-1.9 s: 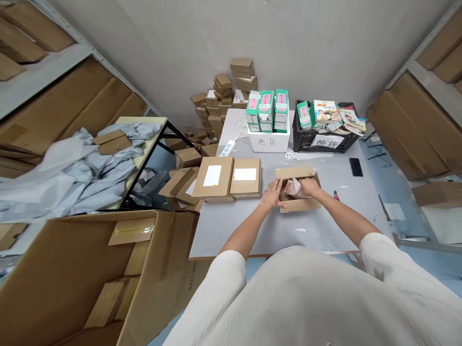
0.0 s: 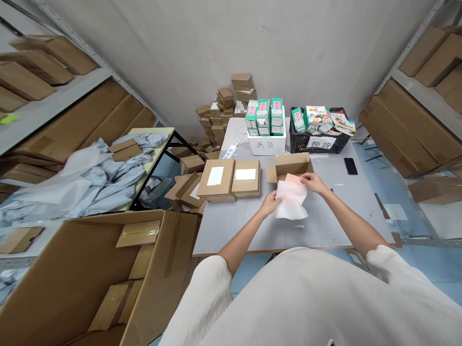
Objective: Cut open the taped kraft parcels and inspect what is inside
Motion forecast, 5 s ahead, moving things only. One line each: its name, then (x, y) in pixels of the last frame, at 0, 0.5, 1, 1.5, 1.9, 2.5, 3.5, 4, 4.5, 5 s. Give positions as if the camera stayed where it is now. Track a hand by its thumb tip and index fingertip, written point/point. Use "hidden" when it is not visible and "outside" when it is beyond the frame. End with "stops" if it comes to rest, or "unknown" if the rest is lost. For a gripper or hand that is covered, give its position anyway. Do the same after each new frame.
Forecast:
white foam wrap: (291, 200) (280, 187) (286, 171) (288, 174) (297, 173) stops
pink illustrated booklet: (293, 181) (310, 164) (315, 163) (310, 166) (307, 167) (288, 175) (287, 180) (288, 179) (283, 177) (283, 182)
left hand: (286, 197)/(283, 195) (275, 183)/(270, 183) (278, 174)/(272, 165) (286, 178)/(286, 173) (275, 174)/(275, 168) (267, 176)/(268, 170) (285, 182)/(281, 182) (283, 182)/(279, 181) (283, 176)/(283, 180) (279, 176)/(279, 180)
right hand: (299, 179)/(300, 181) (321, 164)/(322, 166) (326, 164)/(326, 166) (322, 164)/(321, 166) (319, 165)/(318, 166) (294, 172)/(291, 173) (293, 184)/(293, 182) (293, 182)/(293, 183) (285, 189)/(282, 185) (291, 184)/(292, 185)

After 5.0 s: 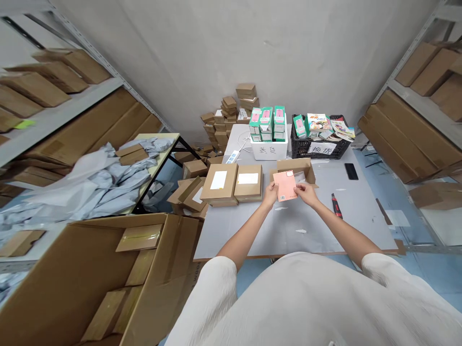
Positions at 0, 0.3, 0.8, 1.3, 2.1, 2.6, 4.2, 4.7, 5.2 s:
pink illustrated booklet: (285, 185) (287, 182) (280, 185) (285, 188) (327, 170) (342, 152) (320, 122) stops
left hand: (282, 180)/(281, 183) (281, 181)/(278, 181) (279, 182)/(280, 184) (280, 182)/(281, 185) (322, 181)/(319, 178) (335, 162)/(329, 160) (293, 160)/(292, 159) (274, 182)/(267, 174) (281, 181)/(284, 186)
right hand: (293, 187)/(294, 189) (292, 185)/(293, 187) (285, 194)/(282, 193) (299, 194)/(297, 196) (334, 179)/(333, 180) (347, 160)/(344, 162) (317, 160)/(318, 159) (312, 177)/(313, 177) (309, 185)/(312, 181)

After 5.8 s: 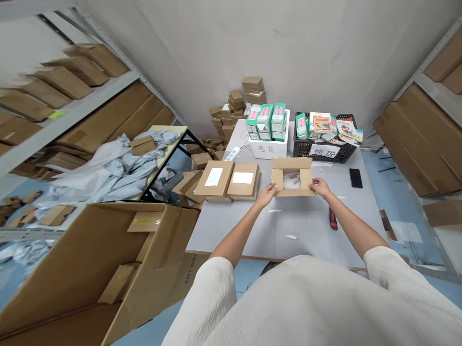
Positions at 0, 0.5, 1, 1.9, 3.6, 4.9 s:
open kraft box: (292, 179) (263, 171) (192, 174) (167, 186) hidden hidden
white foam wrap: (292, 181) (263, 174) (192, 176) hidden hidden hidden
taped kraft parcel with white label: (243, 181) (243, 181) (243, 181) (243, 181) (246, 183) (273, 196)
left hand: (277, 185)/(277, 185) (239, 181)/(243, 177) (151, 191)/(160, 182) (153, 185)/(154, 179) (249, 195)/(251, 184) (268, 216)/(273, 201)
right hand: (309, 186)/(311, 182) (283, 172)/(285, 171) (214, 170)/(219, 169) (198, 167)/(205, 163) unknown

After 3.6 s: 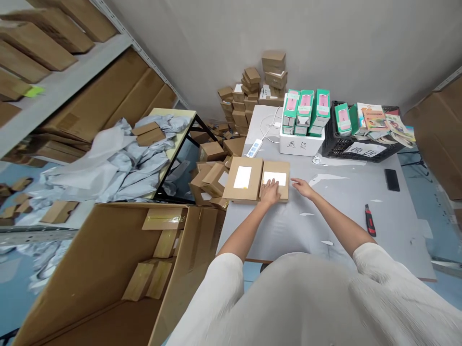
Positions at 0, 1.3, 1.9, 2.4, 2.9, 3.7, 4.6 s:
taped kraft parcel with white label: (275, 181) (305, 196) (307, 203) (309, 204) (318, 194) (317, 197) (316, 200)
left hand: (278, 194)/(279, 181) (301, 218)/(306, 201) (290, 208)/(293, 198) (294, 197)/(291, 182) (301, 190)/(296, 179) (302, 192)/(296, 180) (298, 194)/(293, 190)

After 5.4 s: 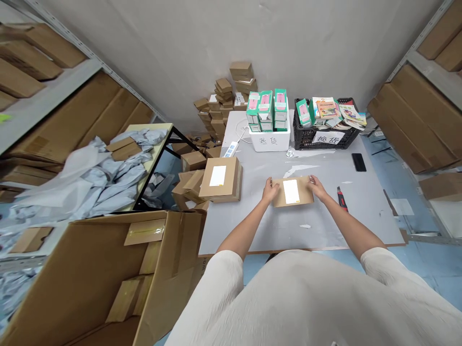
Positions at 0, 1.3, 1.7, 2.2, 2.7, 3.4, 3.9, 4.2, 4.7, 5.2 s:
taped kraft parcel with white label: (292, 191) (292, 189) (292, 184) (293, 189) (293, 189) (296, 194) (292, 192) (281, 191) (280, 189) (301, 180)
left hand: (278, 183)/(271, 175) (275, 180)/(270, 177) (275, 186)/(271, 183) (274, 193)/(271, 190) (278, 179)/(271, 173) (280, 200)/(281, 188) (299, 200)/(304, 194) (295, 191)/(298, 184) (272, 190)/(273, 183) (288, 186)/(291, 178)
right hand: (306, 181)/(308, 174) (309, 180)/(311, 174) (310, 184)/(311, 181) (312, 191)/(311, 189) (307, 180)/(309, 174) (313, 194)/(313, 190) (312, 192)/(311, 187) (302, 186)/(300, 178) (291, 188)/(294, 181) (311, 184)/(315, 173)

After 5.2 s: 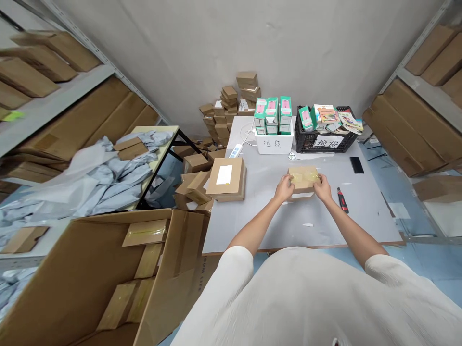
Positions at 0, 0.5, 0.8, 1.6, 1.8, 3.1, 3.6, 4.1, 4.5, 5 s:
taped kraft parcel with white label: (303, 180) (287, 183) (284, 183) (296, 190) stops
red and black utility knife: (343, 201) (343, 201) (343, 201) (343, 201) (343, 201) (338, 192) (300, 186) (291, 188) stops
left hand: (292, 184)/(294, 178) (301, 184)/(297, 174) (285, 185)/(282, 175) (281, 194)/(278, 183) (281, 195)/(277, 186) (279, 195)/(273, 187) (282, 194)/(278, 185) stops
right hand: (313, 183)/(316, 173) (304, 181)/(303, 173) (301, 188)/(302, 184) (312, 193)/(314, 186) (315, 194)/(314, 188) (336, 197)/(337, 196) (302, 188)/(299, 187) (295, 190)/(293, 189) stops

